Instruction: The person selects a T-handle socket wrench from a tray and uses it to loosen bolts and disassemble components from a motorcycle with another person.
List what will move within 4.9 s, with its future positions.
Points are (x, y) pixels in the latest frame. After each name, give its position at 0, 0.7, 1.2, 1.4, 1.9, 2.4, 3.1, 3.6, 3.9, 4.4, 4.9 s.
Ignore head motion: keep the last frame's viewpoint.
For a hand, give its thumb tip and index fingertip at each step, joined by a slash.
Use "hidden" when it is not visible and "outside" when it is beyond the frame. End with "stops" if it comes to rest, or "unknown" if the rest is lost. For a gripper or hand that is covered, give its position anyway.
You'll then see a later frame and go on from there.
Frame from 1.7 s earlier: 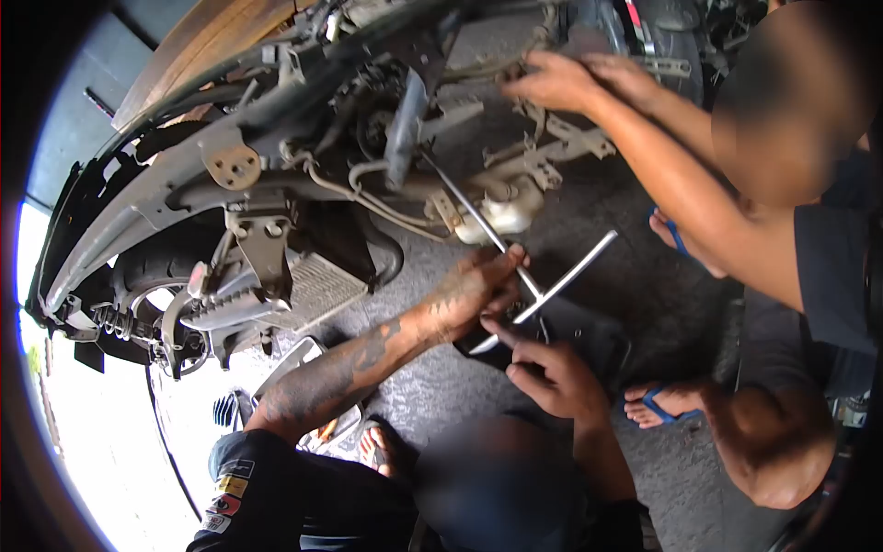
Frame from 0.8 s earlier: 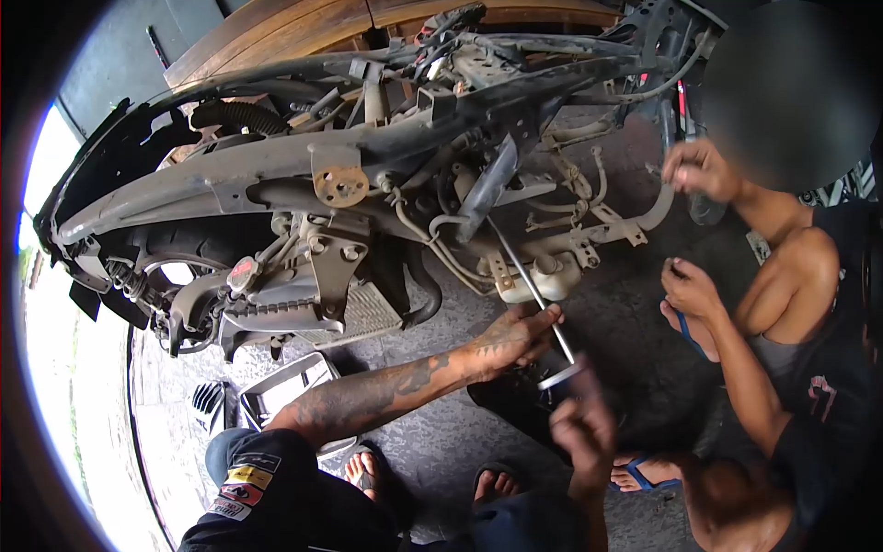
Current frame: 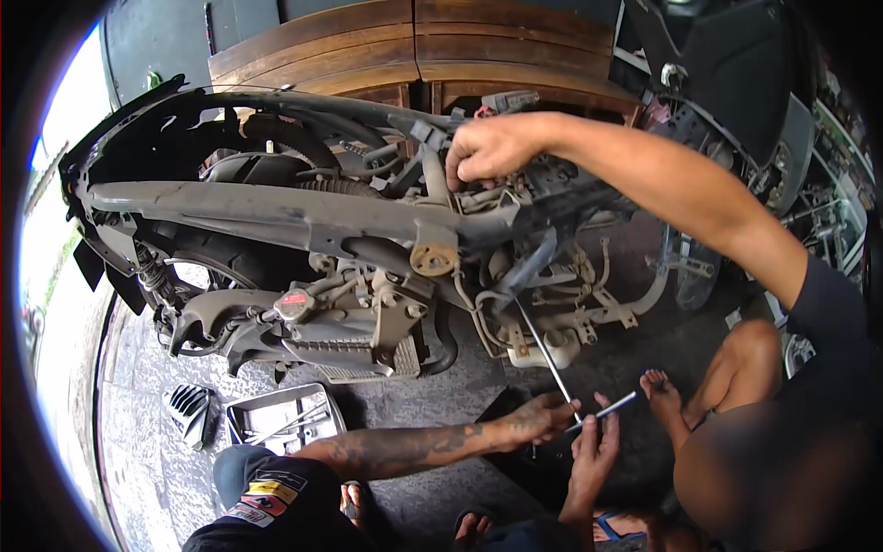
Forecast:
long chrome T-handle socket wrench: (552, 366) (545, 376) (545, 370) (546, 370) (545, 370) (543, 372) (529, 379) (512, 440) (490, 448) (501, 456) (497, 467)
small metal bolt: hidden hidden hidden hidden hidden hidden hidden hidden (554, 375) (544, 426) hidden
left hand: (583, 401)/(572, 418) (563, 388)/(562, 404) (564, 383)/(561, 396) (562, 381)/(561, 395) (559, 377)/(558, 390) (556, 374)/(555, 392) (539, 411)/(534, 426) (499, 488)/(494, 491) (481, 493)/(470, 497) (487, 503)/(481, 502) (486, 508)/(476, 515)
right hand: (586, 414)/(587, 396) (544, 459)/(549, 422) (555, 457)/(572, 426) (541, 462)/(556, 423) (555, 459)/(542, 444) (639, 421)/(640, 408) (605, 316)/(602, 304) (556, 386)/(551, 367) (557, 383)/(554, 375) (547, 430)/(547, 425) (501, 285)/(516, 283)

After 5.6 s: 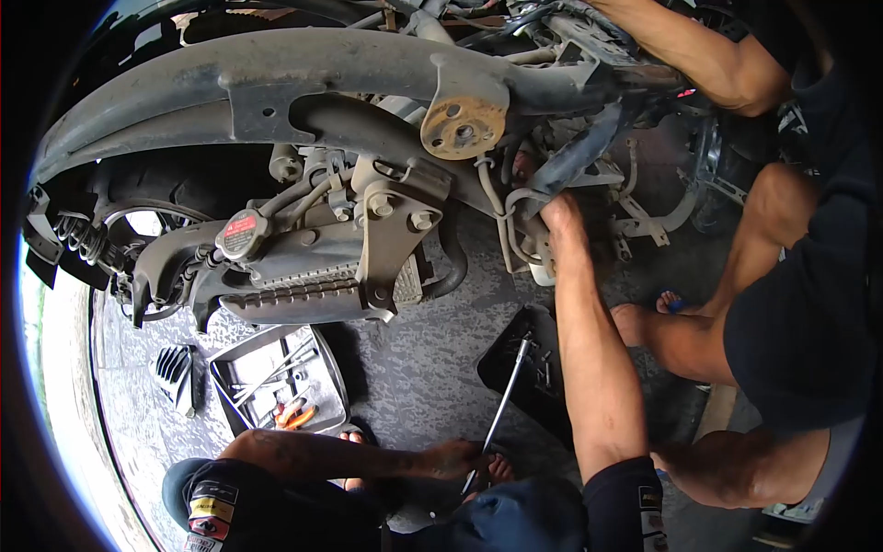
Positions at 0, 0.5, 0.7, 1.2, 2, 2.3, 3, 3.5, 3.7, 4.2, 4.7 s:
small round metal engine part: hidden hidden hidden hidden (518, 146) (515, 147) (512, 147) (560, 193) (578, 212) (622, 264) (560, 377)
left hand: (495, 459)/(489, 462) (499, 454)/(491, 459) (498, 455)/(491, 460) (502, 448)/(493, 458) (512, 448)/(504, 460) (506, 458)/(501, 456) (510, 451)/(499, 457) (510, 448)/(499, 451) (514, 448)/(502, 452) (511, 448)/(498, 456) (503, 462)/(493, 465)
right hand: (518, 166)/(519, 177) (569, 176)/(562, 181) (567, 163)/(565, 166) (553, 155)/(556, 158) (540, 137)/(527, 133) (542, 138)/(528, 130) (564, 134)/(533, 125) (537, 147)/(520, 147) (570, 231)/(595, 226) (609, 277)/(637, 264) (557, 386)/(576, 368)

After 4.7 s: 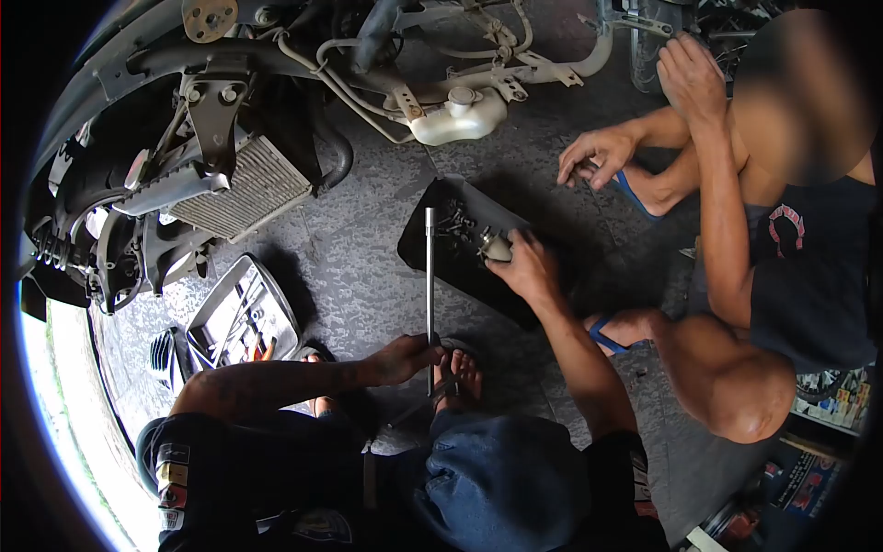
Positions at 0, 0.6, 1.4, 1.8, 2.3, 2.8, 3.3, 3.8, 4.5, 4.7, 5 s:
long chrome T-handle socket wrench: (430, 304) (445, 293) (415, 305) (200, 448) outside outside (572, 110) outside outside outside outside
small round metal engine part: (497, 248) (501, 247) (493, 230) (493, 230) (493, 230) hidden hidden hidden hidden hidden hidden
left hand: (443, 351)/(439, 359) (455, 345)/(455, 354) (471, 366)/(464, 368) (91, 284)/(114, 329) unknown
right hand: (491, 257)/(510, 234) (511, 249)/(522, 237) (494, 380)/(485, 381) outside unknown

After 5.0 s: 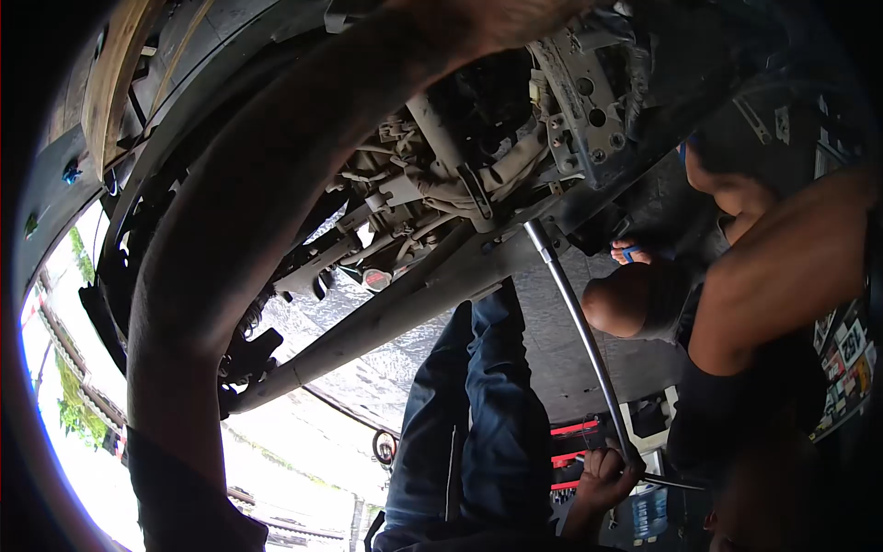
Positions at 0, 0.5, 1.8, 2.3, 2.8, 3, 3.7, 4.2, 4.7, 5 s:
long chrome T-handle socket wrench: (590, 345) (580, 345) (605, 216) (627, 187) (594, 262) (551, 342) (422, 373) (443, 311) (421, 304) (382, 295)
steel T-handle socket wrench: hidden hidden hidden hidden hidden hidden (373, 245) (373, 245) (363, 256) (339, 319)
left hand: outside (487, 30)/outside (389, 103)/(374, 67) (395, 116)/(380, 76) (366, 240)/(362, 215) (330, 298)/(337, 281) (383, 315)/(379, 305) (371, 258)/(365, 247) (361, 273)/(358, 271) (354, 336)/(354, 334)
right hand: (636, 450)/(610, 441) (632, 454)/(601, 440) (635, 403)/(622, 374) (636, 403)/(620, 408) (636, 427)/(607, 403) (622, 457)/(585, 439) (468, 376)/(475, 383) (491, 319)/(484, 318) (447, 315)/(447, 304) (394, 313)/(385, 297)

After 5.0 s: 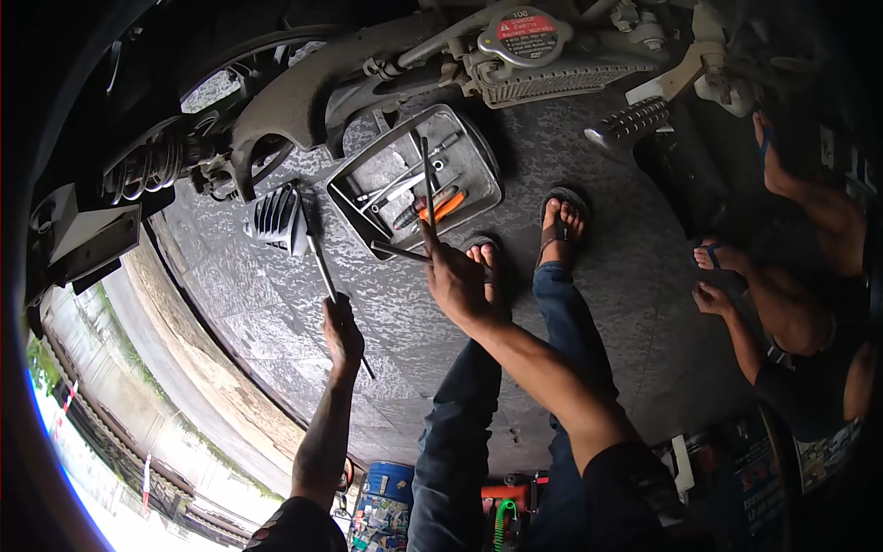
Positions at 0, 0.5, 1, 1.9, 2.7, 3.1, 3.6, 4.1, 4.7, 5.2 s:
long chrome T-handle socket wrench: (430, 204) (411, 174) (417, 178) hidden hidden hidden hidden hidden hidden hidden
steel T-handle socket wrench: (323, 269) (381, 367) (443, 332) hidden hidden hidden hidden hidden hidden hidden
left hand: (341, 302)/(341, 299) (393, 401)/(397, 400) (437, 385)/(440, 385) unknown
right hand: (430, 260)/(427, 220) (385, 240)/(381, 217) (469, 316)/(454, 297) unknown

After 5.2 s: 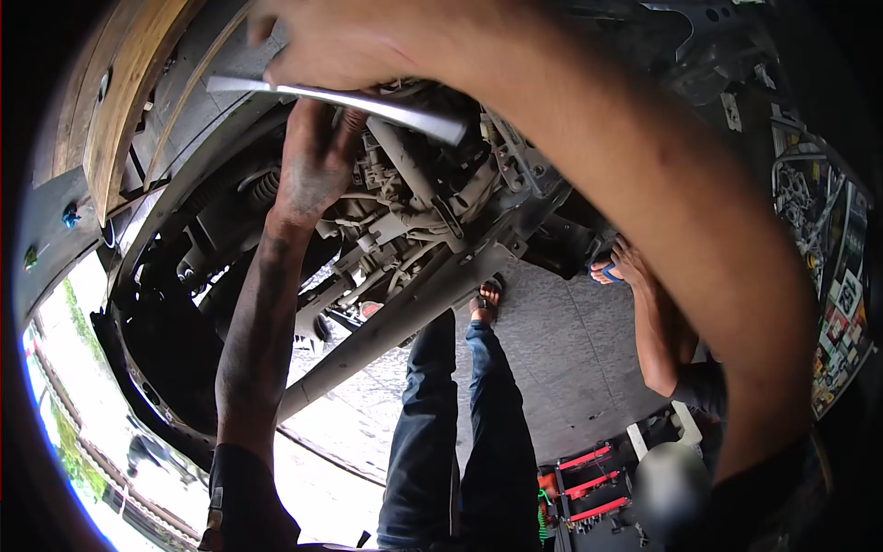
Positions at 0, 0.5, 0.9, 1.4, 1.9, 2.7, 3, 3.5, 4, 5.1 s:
steel T-handle socket wrench: (331, 102) (338, 112) (342, 119) (349, 128) (346, 126) (341, 121) (314, 110) (361, 179) hidden (269, 118)
left hand: (369, 102)/(366, 79) (399, 109)/(404, 104) (393, 118)/(391, 103) (404, 102)/(406, 105) (396, 115)/(394, 109) (361, 111)/(360, 111) (354, 153)/(363, 142) (362, 140)/(368, 127) (385, 125)/(382, 124) (299, 115)/(306, 113)
right hand: (252, 60)/(288, 21) (324, 88)/(341, 49) (335, 81)/(353, 49) (303, 90)/(319, 61) (308, 108)/(322, 82) (302, 113)/(320, 95) (299, 110)/(319, 97) (297, 107)/(317, 101) (278, 90)/(299, 89) (436, 115)/(432, 114)

